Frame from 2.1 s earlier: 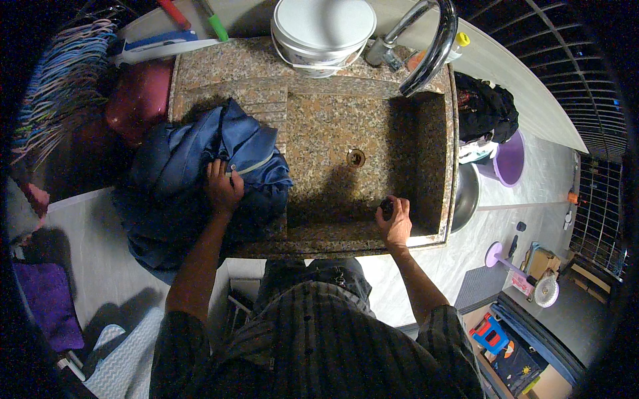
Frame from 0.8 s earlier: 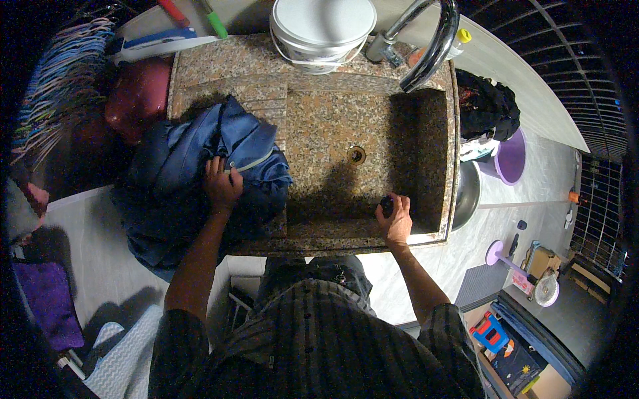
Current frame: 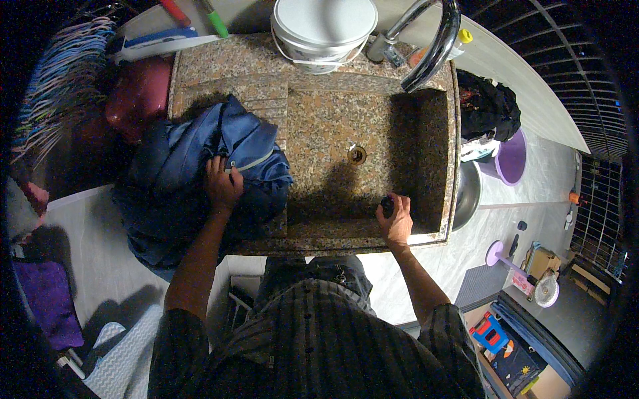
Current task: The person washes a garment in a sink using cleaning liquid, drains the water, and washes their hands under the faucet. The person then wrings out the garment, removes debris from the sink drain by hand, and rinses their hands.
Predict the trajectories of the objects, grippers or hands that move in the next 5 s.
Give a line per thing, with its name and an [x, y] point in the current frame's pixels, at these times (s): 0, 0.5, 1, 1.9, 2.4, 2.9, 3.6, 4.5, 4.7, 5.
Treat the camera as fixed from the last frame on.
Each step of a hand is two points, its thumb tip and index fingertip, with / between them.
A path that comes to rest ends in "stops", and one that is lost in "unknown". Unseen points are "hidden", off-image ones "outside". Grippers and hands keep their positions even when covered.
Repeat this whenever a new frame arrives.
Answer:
left hand: [234, 169]/[223, 157] [234, 168]/[223, 158] [229, 167]/[217, 158] [223, 167]/[212, 158] [235, 160]/[225, 152] [243, 156]/[234, 148] [230, 166]/[218, 156] stops

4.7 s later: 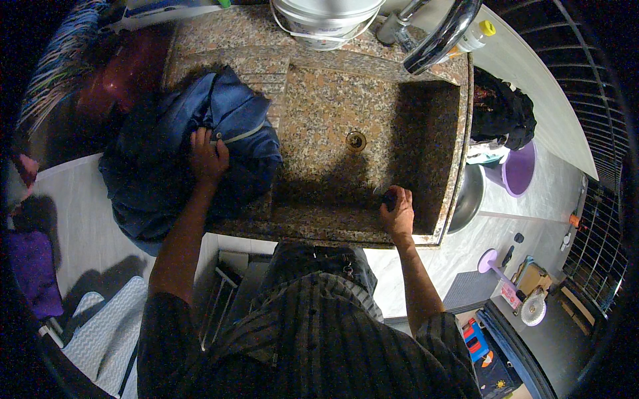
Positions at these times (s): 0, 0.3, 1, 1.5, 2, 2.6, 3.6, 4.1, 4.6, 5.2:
round metal and black drain stopper: [389, 199] [390, 200] [380, 209] [368, 186] [386, 201] [394, 202] [394, 202] [395, 203] [394, 202] [392, 197]
right hand: [386, 204]/[394, 189] [387, 204]/[395, 190] [377, 216]/[385, 199] [358, 176]/[377, 164] [380, 209]/[388, 191] [391, 204]/[401, 192] [391, 203]/[401, 192] [391, 203]/[401, 193] [390, 203]/[400, 192] [386, 201]/[396, 186]

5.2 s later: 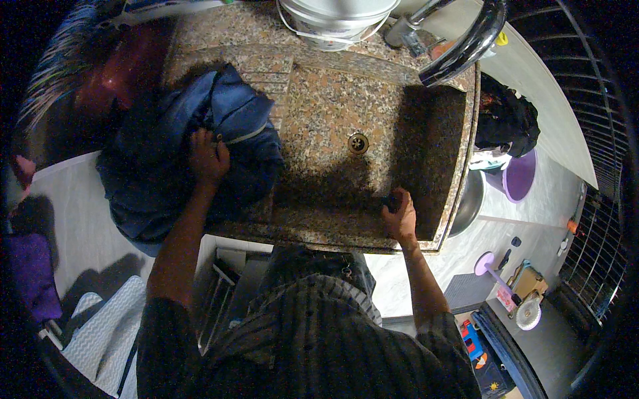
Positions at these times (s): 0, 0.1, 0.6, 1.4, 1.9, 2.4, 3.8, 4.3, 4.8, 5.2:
round metal and black drain stopper: [392, 201] [393, 189] [383, 135] [370, 139] [361, 141] [358, 143] [352, 143] stops
right hand: [386, 204]/[396, 189] [385, 193]/[396, 179] [378, 140]/[388, 129] [368, 144]/[377, 134] [360, 146]/[366, 138] [357, 148]/[363, 136] [368, 119]/[377, 105] [421, 67]/[427, 42] [357, 97]/[350, 98] [347, 98]/[347, 102]

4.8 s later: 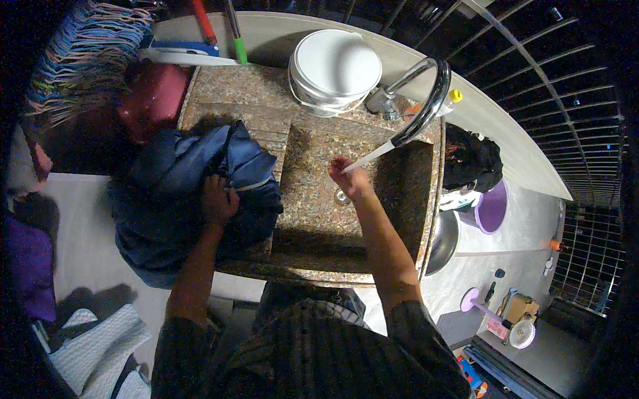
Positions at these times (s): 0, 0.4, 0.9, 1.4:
right hand: [343, 156]/[337, 156] [334, 157]/[334, 160] [330, 159]/[331, 162] [340, 202]/[333, 197]

